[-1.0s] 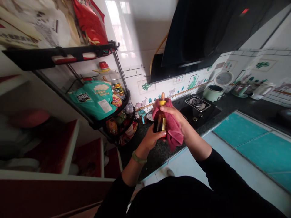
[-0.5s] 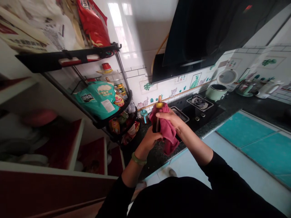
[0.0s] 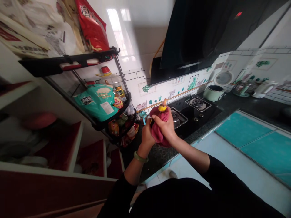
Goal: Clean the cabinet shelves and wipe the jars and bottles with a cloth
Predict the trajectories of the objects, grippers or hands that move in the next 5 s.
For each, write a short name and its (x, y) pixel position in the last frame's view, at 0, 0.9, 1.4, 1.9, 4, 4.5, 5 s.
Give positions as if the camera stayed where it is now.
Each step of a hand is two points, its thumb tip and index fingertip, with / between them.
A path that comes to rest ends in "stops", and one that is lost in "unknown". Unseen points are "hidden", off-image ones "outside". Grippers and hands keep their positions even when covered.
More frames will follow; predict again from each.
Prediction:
amber squeeze bottle with yellow nozzle cap: (159, 121) (157, 121) (156, 116) (156, 118) (155, 118) (143, 127) (150, 125)
pink cloth: (159, 128) (157, 128) (166, 127) (163, 124) (162, 129) (159, 140) (160, 137)
right hand: (153, 114)/(159, 109) (153, 116)/(159, 108) (162, 112)/(158, 109) (168, 106)/(157, 110) (158, 111)/(151, 115) (152, 120)/(146, 125) (161, 117)/(155, 121)

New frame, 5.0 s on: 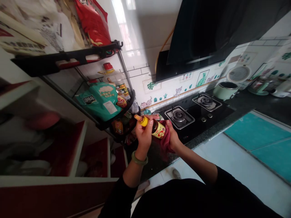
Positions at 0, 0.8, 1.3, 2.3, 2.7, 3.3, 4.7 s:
amber squeeze bottle with yellow nozzle cap: (155, 128) (159, 133) (157, 130) (155, 134) (160, 146) (156, 146) (155, 139)
pink cloth: (165, 140) (163, 121) (159, 124) (168, 131) (170, 128) (168, 131) (167, 136)
left hand: (152, 120)/(153, 119) (167, 137)/(164, 130) (167, 137)/(161, 123) (164, 139)/(159, 130) (158, 148)/(169, 148) (163, 150)/(162, 146) (162, 142)/(159, 139)
right hand: (167, 119)/(159, 123) (168, 111)/(161, 108) (162, 112)/(160, 113) (168, 116)/(162, 116) (164, 121)/(160, 120) (161, 123)/(159, 121) (155, 129)/(157, 128)

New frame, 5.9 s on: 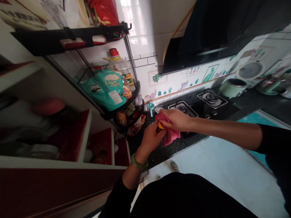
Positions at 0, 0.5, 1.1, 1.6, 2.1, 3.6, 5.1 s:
amber squeeze bottle with yellow nozzle cap: (159, 129) (155, 126) (160, 127) (157, 133) (156, 124) (155, 126) (163, 123)
pink cloth: (169, 130) (173, 124) (169, 128) (168, 131) (160, 127) (162, 130) (171, 122)
left hand: (165, 129)/(164, 129) (160, 125)/(158, 127) (160, 128)/(161, 127) (161, 126)/(161, 124) (160, 124)/(159, 125) (161, 125)/(157, 122) (170, 132)/(164, 125)
right hand: (159, 123)/(159, 120) (173, 103)/(170, 108) (158, 117)/(158, 117) (161, 125)/(156, 121) (158, 127)/(153, 123) (162, 126)/(158, 119) (168, 118)/(163, 118)

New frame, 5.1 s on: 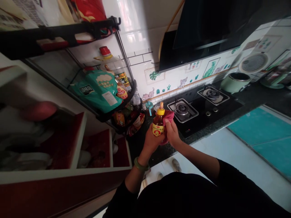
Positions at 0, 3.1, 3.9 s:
amber squeeze bottle with yellow nozzle cap: (158, 124) (36, 132) (36, 132)
pink cloth: (167, 123) (143, 140) (116, 132)
left hand: (166, 132)/(161, 126) (146, 155)/(139, 149) (125, 136)/(107, 134)
right hand: (164, 119)/(159, 119) (140, 135)/(137, 139) (125, 128)/(107, 136)

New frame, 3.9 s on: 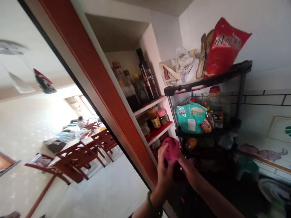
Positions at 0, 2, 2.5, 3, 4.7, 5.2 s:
pink cloth: (171, 150) hidden hidden (129, 123) hidden hidden
large bottle of dark sauce: (126, 88) (195, 180) (194, 177) (193, 170) (190, 169) (190, 169)
small clear bottle with yellow cap: (141, 89) (141, 89) (141, 89) (141, 89) (199, 145) (212, 178)
right hand: (176, 154)/(167, 146) (192, 187)/(197, 176) (192, 184)/(197, 175) (193, 175)/(198, 164) (191, 152)/(201, 138) (206, 178)/(212, 170)

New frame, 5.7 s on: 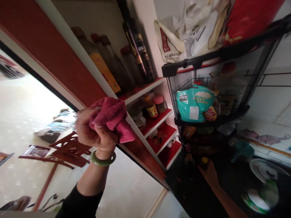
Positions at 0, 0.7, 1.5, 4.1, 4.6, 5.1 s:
pink cloth: hidden (111, 119) (115, 119) (115, 90) (107, 74) (130, 100)
tall black oil bottle: (139, 47) (139, 47) (134, 30) hidden hidden hidden
clear glass bottle with gold cap: (116, 64) (116, 64) (116, 64) (116, 64) (155, 96) (198, 130)
right hand: (200, 165)/(205, 160) (178, 131)/(178, 116) (135, 62)/(143, 52) (147, 94)/(142, 81) unknown

